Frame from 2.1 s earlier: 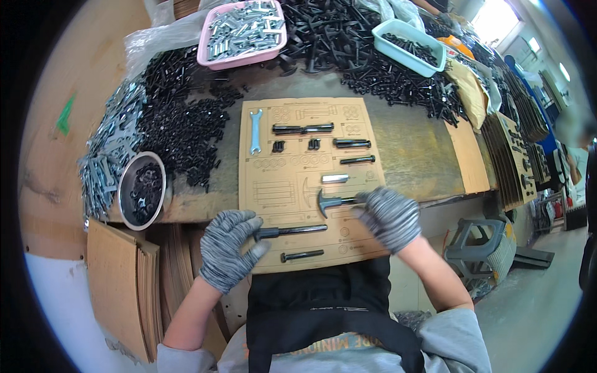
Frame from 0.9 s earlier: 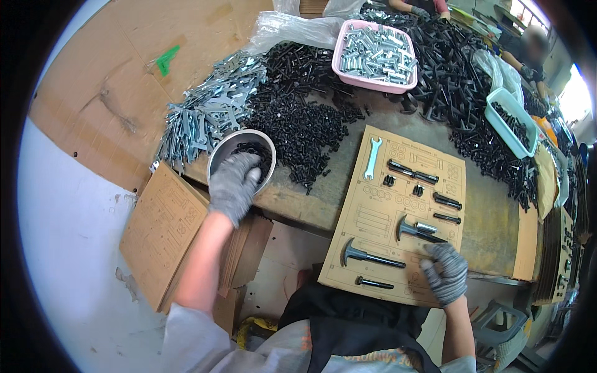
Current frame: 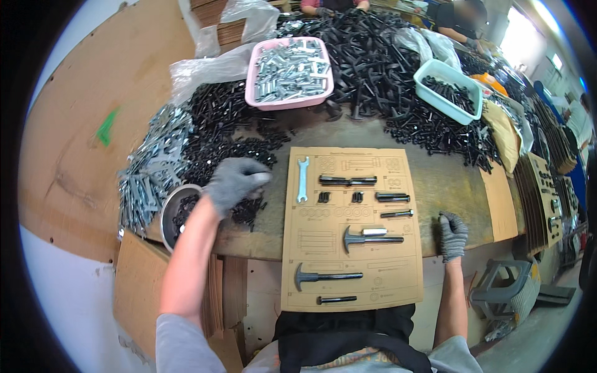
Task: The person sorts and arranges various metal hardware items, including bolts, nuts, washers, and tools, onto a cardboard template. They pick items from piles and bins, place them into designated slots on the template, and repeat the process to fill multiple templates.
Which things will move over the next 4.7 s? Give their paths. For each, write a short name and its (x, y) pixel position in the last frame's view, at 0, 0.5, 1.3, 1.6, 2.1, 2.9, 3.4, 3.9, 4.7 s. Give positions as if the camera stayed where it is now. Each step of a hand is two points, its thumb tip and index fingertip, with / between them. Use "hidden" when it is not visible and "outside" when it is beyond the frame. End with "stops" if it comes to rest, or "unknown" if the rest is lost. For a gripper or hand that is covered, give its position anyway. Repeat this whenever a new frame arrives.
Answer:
first pair of black washers: (268, 175) (324, 160) (324, 160) (324, 160) (324, 160) (324, 160) (323, 167) (326, 169) hidden
second pair of black washers: hidden hidden (192, 214) (281, 170) (314, 160) (324, 160) (324, 161) (325, 163) hidden
left hand: (264, 179)/(264, 177) (277, 161)/(264, 167) (191, 216)/(190, 214) (279, 176)/(274, 177) (316, 163)/(313, 164) (315, 161)/(320, 155) (316, 175)/(318, 171) (321, 171)/(317, 165) (367, 146)/(377, 153)
right hand: (442, 219)/(441, 215) (438, 221)/(438, 218) (449, 215)/(448, 212) (420, 178)/(417, 175) (338, 161)/(338, 162) (359, 150)/(356, 153) (332, 168)/(331, 165) (332, 170)/(332, 164) (373, 158)/(374, 144)

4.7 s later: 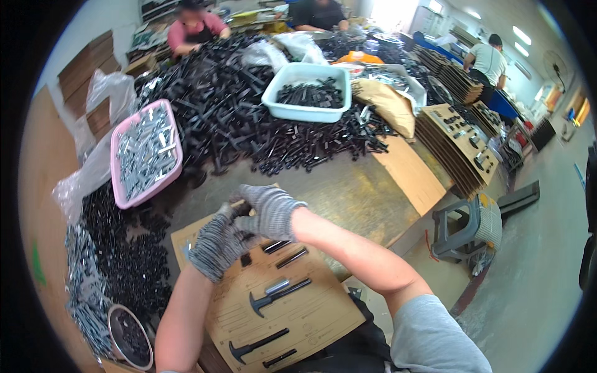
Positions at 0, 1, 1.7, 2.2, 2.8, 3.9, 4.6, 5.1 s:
black flat washer: hidden hidden hidden hidden (345, 249) (345, 238) (359, 271) (253, 264)
black flat washer: hidden hidden hidden hidden hidden (353, 234) (372, 281) (316, 256)
short black hex bolt: hidden (370, 197) (354, 193) (389, 172) (343, 187) stops
left hand: (229, 207)/(245, 206) (358, 200)/(350, 197) (355, 197)/(346, 198) (350, 199)/(346, 199) (330, 202)/(332, 197) (348, 245)/(338, 237) (346, 272)/(349, 268) (252, 261)/(249, 256)
right hand: (239, 217)/(237, 200) (372, 200)/(376, 195) (361, 194)/(358, 189) (391, 170)/(388, 160) (369, 217)/(366, 209) (350, 237)/(348, 228) (367, 289)/(369, 288) (318, 254)/(318, 250)

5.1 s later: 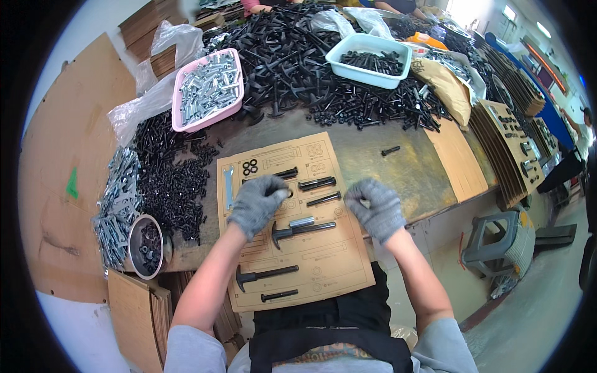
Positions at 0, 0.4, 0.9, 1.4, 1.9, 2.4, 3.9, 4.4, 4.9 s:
black flat washer: (288, 193) (255, 211) (265, 211) (265, 211) (265, 211) (277, 211) hidden hidden hidden
black flat washer: (347, 197) (279, 205) (273, 206) (273, 206) (273, 206) (289, 203) (289, 203) hidden hidden
third pair of black washers: hidden hidden hidden (159, 239) (184, 225) (281, 205) (283, 205) (277, 207) (277, 208)
left hand: (288, 193)/(287, 189) (259, 209)/(258, 206) (208, 220)/(208, 215) (163, 238)/(162, 235) (188, 223)/(190, 222) (278, 203)/(278, 199) (278, 218)/(283, 211) (268, 219)/(272, 209) (267, 219)/(270, 210)
right hand: (351, 201)/(351, 196) (290, 205)/(290, 203) (303, 207)/(296, 200) (265, 225)/(261, 217) (288, 199)/(289, 194) (301, 204)/(298, 198) (303, 214)/(296, 202) (296, 218)/(294, 205) (296, 219)/(291, 206)

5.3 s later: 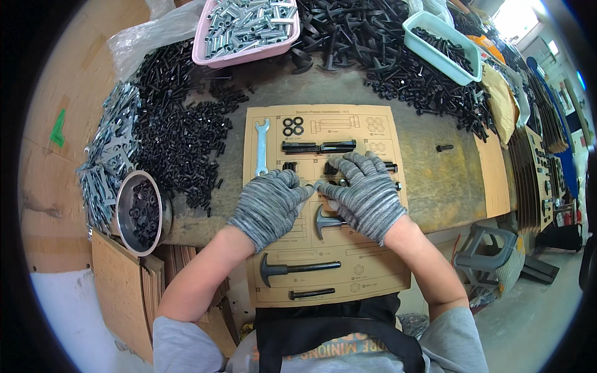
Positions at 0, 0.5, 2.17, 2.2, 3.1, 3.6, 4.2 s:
third pair of black washers: (312, 186) (325, 186) stops
long silver metal sleeve: hidden hidden hidden hidden hidden (476, 92) (360, 196)
left hand: (302, 201)/(305, 191) (291, 197)/(291, 185) (230, 180)/(226, 175) (229, 181)/(226, 176) (323, 241)/(312, 232) (208, 211)/(205, 211) (218, 208)/(214, 207)
right hand: (332, 204)/(323, 184) (364, 153)/(363, 134) (370, 253)/(373, 241) (368, 253)/(371, 241) (434, 195)/(435, 185) (472, 90)/(475, 95) (396, 201)/(397, 194)

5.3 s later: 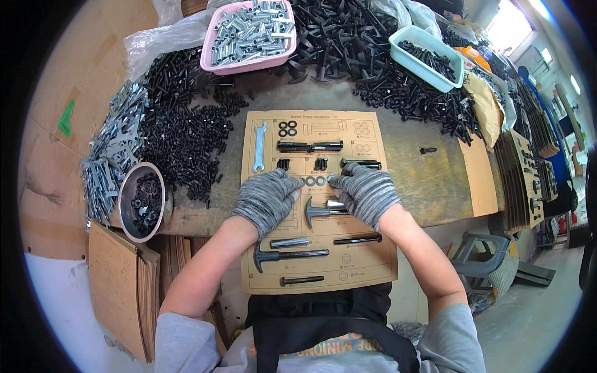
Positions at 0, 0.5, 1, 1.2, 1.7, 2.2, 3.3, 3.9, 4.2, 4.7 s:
first pair of black nuts: hidden hidden hidden hidden hidden (417, 162) (414, 168) (413, 165) (413, 165) (384, 130)
second pair of black nuts: hidden hidden hidden hidden hidden (428, 165) (424, 166) (433, 169) (428, 174) (427, 183)
left hand: (298, 192)/(296, 184) (301, 177)/(299, 169) (395, 134)/(392, 124) (376, 112)/(372, 98) (398, 145)/(396, 133) (410, 184)/(408, 168) (409, 171)/(401, 167) (411, 170)/(410, 162) (411, 170)/(408, 163) (381, 134)/(375, 128)
right hand: (342, 190)/(336, 180) (418, 148)/(416, 139) (437, 117)/(441, 106) (399, 117)/(402, 104) (409, 147)/(408, 139) (436, 185)/(440, 172) (423, 170)/(423, 165) (432, 174)/(431, 165) (431, 178)/(429, 173) (427, 190)/(424, 184)

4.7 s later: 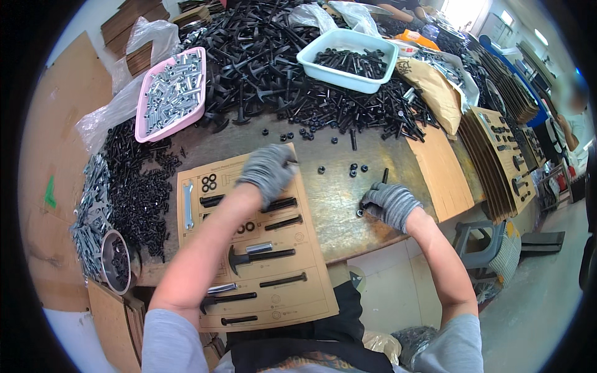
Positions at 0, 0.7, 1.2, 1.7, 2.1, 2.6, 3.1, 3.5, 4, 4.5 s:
first pair of black nuts: (295, 162) (271, 163) stops
second pair of black nuts: (364, 202) (277, 161) stops
third pair of black nuts: (354, 170) (354, 170) (354, 170) (354, 170) (349, 165) (337, 156) (274, 186) stops
black lock nut: (321, 170) (321, 170) (321, 170) (321, 170) (321, 170) (321, 170) (321, 170) (321, 170) (331, 170) (258, 248)
black lock nut: (359, 214) (359, 214) (359, 214) (359, 214) (359, 214) (359, 214) (359, 214) (359, 214) (354, 204) (318, 228)
left hand: (295, 166)/(291, 161) (271, 173)/(271, 158) (274, 176)/(272, 158) (226, 164)/(227, 145) (218, 190)/(219, 171) (164, 229)/(164, 218) (157, 233)/(158, 224) (295, 180)/(299, 168) (325, 171)/(327, 165) (255, 255)/(258, 243)
right hand: (371, 208)/(366, 202) (285, 164)/(289, 158) (285, 172)/(287, 160) (366, 165)/(365, 157) (359, 162)/(358, 156) (337, 162)/(339, 159) (324, 170)/(321, 155) (364, 196)/(363, 189) (357, 206)/(359, 202) (325, 232)/(323, 223)

